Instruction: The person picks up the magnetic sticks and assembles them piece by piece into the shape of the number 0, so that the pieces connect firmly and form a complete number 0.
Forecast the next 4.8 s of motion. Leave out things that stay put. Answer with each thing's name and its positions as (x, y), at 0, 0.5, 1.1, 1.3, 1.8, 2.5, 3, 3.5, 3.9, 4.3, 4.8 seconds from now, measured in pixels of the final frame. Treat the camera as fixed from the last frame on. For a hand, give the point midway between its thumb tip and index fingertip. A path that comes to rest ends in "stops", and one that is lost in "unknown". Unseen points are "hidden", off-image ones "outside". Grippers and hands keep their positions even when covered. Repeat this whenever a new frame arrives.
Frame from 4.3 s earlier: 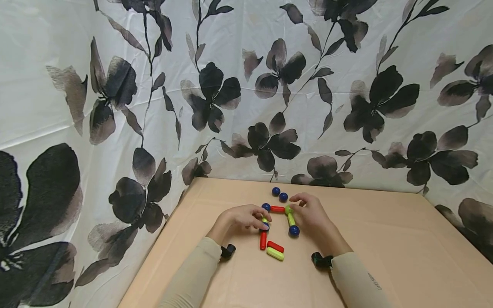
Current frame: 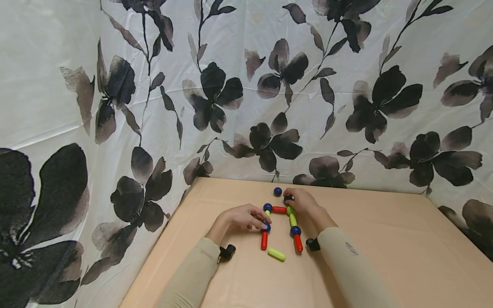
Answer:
blue magnetic ball: (288, 198) (290, 198) (295, 204) (298, 213) (297, 228) (300, 254) (301, 257) stops
left hand: (267, 227) (267, 227) (267, 227) (267, 226) (267, 227) (267, 227) (267, 228) (267, 227) (267, 227) (267, 226) (273, 186)
right hand: (284, 200) (284, 198) (291, 205) (295, 214) (295, 231) (297, 257) (299, 259) (289, 233) (288, 225) stops

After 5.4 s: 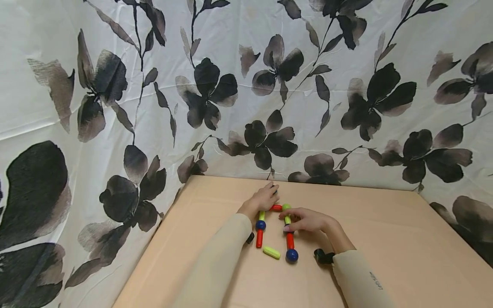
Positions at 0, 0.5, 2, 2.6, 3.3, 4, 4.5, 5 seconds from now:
blue magnetic ball: (272, 191) (272, 192) (259, 249) (255, 249) (260, 251) stops
left hand: (278, 191) (276, 191) (259, 257) (255, 255) (258, 253) (275, 256) stops

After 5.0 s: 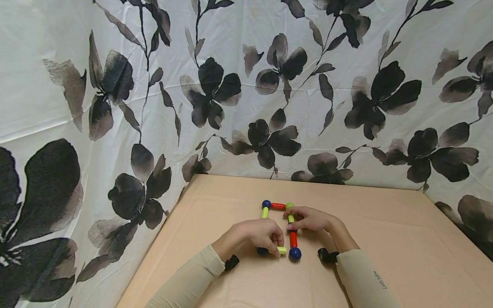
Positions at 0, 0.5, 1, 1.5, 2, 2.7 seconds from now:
left hand: (279, 255) (278, 228) (271, 219) (271, 220) (271, 220) (272, 215)

